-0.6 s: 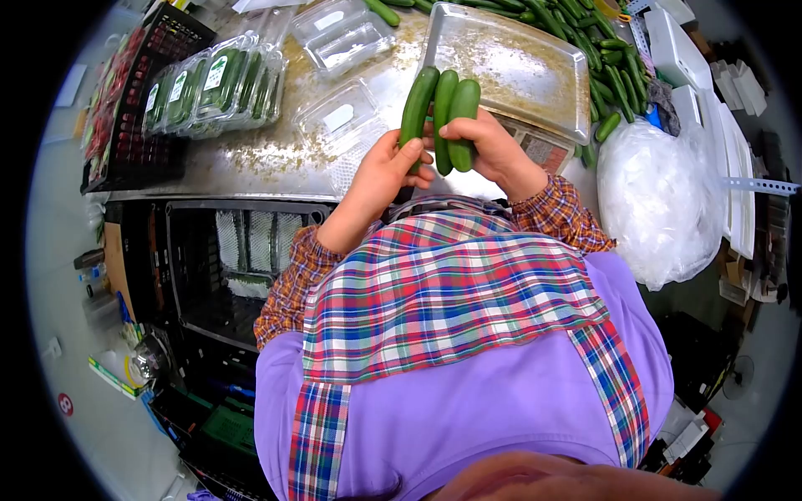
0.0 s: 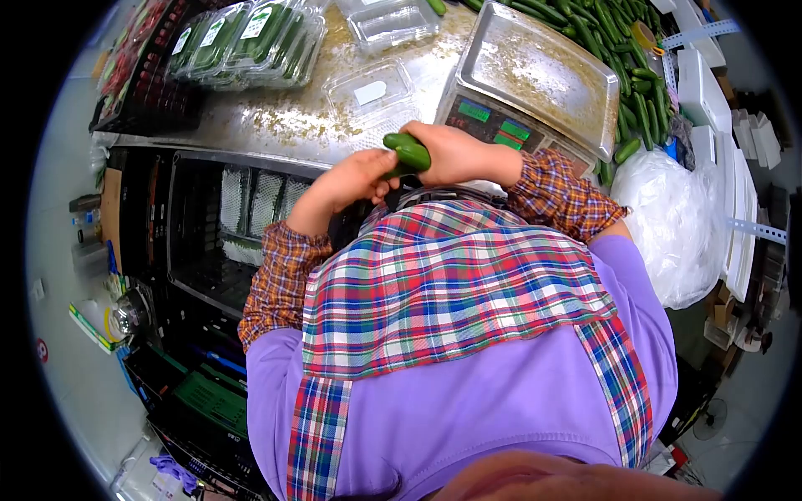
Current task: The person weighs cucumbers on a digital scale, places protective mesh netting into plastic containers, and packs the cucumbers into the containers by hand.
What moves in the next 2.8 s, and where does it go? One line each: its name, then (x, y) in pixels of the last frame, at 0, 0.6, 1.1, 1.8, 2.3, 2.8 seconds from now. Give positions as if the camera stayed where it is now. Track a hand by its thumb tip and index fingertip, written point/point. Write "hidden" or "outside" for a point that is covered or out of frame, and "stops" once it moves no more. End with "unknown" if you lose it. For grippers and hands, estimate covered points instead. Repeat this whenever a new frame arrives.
bunch of three green cucumbers: (406, 153) (371, 131) (386, 126) (391, 123) (394, 125) (398, 125)
left hand: (394, 154)/(400, 165) (343, 139)/(335, 132) (363, 127)/(352, 117) (361, 114)/(355, 113) (372, 124)/(360, 124) (361, 114)/(347, 107)
right hand: (420, 175)/(403, 141) (383, 136)/(365, 118) (402, 139)/(374, 118) (415, 131)/(404, 116) (419, 131)/(406, 116) (429, 136)/(416, 117)

